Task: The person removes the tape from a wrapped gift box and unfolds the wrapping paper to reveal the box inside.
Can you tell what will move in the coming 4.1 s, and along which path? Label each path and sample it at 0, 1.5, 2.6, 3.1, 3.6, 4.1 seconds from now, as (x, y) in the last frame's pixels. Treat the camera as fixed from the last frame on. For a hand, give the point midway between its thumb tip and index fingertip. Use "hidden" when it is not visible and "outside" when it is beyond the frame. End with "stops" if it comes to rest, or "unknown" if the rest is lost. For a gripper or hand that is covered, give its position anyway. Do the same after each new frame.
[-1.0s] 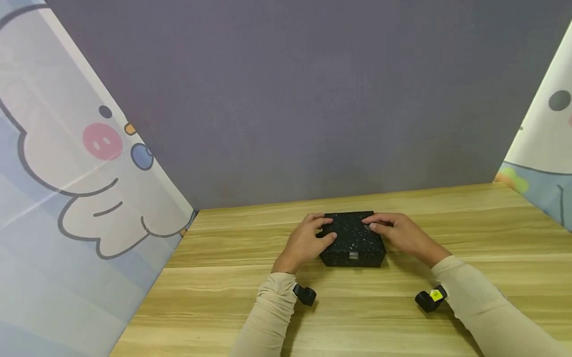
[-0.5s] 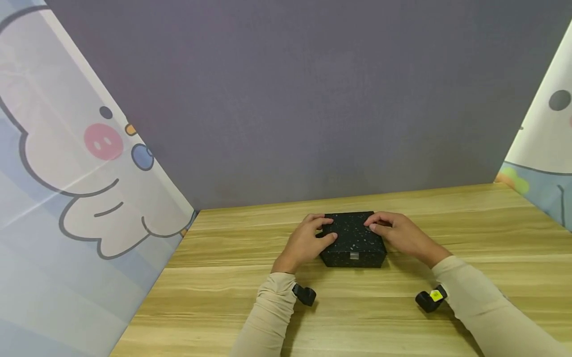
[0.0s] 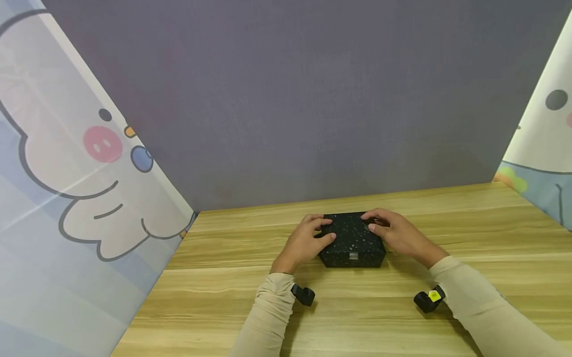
piece of clear tape: hidden hidden (378, 222) (384, 223) (389, 225) (390, 230)
right hand: (369, 226) (374, 227) (385, 224) (389, 222) stops

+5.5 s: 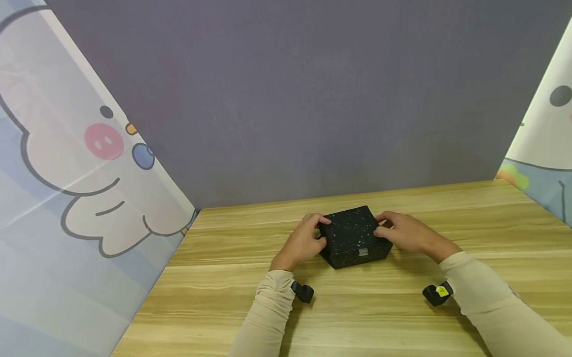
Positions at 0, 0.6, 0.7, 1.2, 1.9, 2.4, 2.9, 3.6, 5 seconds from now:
black speckled wrapping paper: (354, 236) (353, 235) (354, 237) (359, 244) (362, 245) (361, 243) (366, 244) stops
left hand: (329, 233) (330, 241) (331, 244) (339, 254) (344, 258) (348, 257) (348, 257) (356, 255) (366, 253)
right hand: (376, 227) (387, 215) (388, 214) (386, 232) (388, 236) (395, 242) (396, 247) stops

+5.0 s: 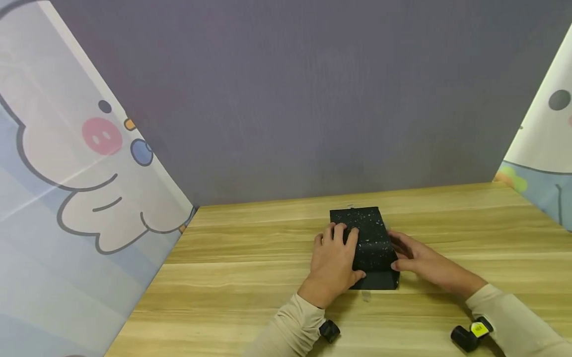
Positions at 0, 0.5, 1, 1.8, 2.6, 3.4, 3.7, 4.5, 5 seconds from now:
black speckled wrapping paper: (367, 246) (368, 246) (366, 245) (353, 241) (340, 244) (335, 248) (336, 249) (338, 247) (325, 249)
left hand: (365, 255) (363, 249) (349, 236) (318, 226) (278, 234) (299, 265) (311, 259) (333, 262) (332, 265)
right hand: (394, 249) (397, 250) (388, 241) (382, 247) (381, 248) (381, 249) (380, 249) (377, 245) (396, 233)

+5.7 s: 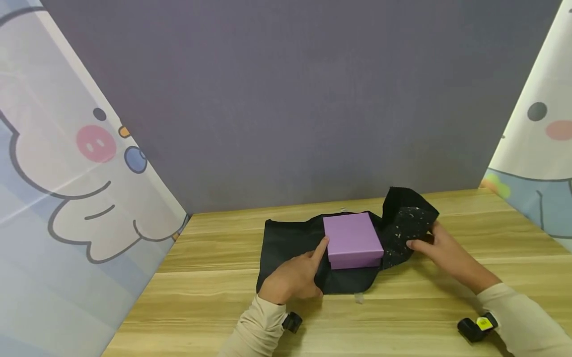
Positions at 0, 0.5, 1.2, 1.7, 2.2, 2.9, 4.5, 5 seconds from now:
black speckled wrapping paper: (342, 275) (347, 274) (350, 275) (354, 276) stops
left hand: (327, 270) (327, 269) (327, 268) (329, 270) (311, 260) (297, 264) (288, 258) (287, 256)
right hand: (417, 229) (443, 212) (450, 233) (426, 256) (420, 261) (420, 259) unknown

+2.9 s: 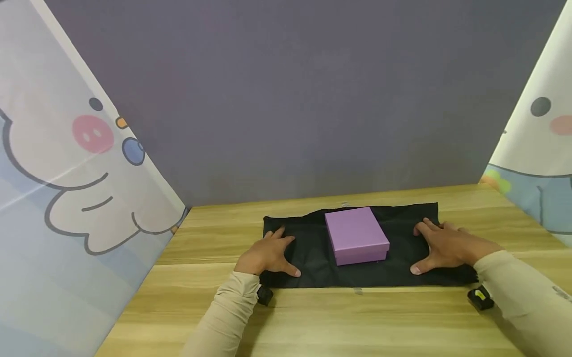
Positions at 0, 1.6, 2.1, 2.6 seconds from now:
left hand: (296, 258) (287, 252) (286, 250) unknown

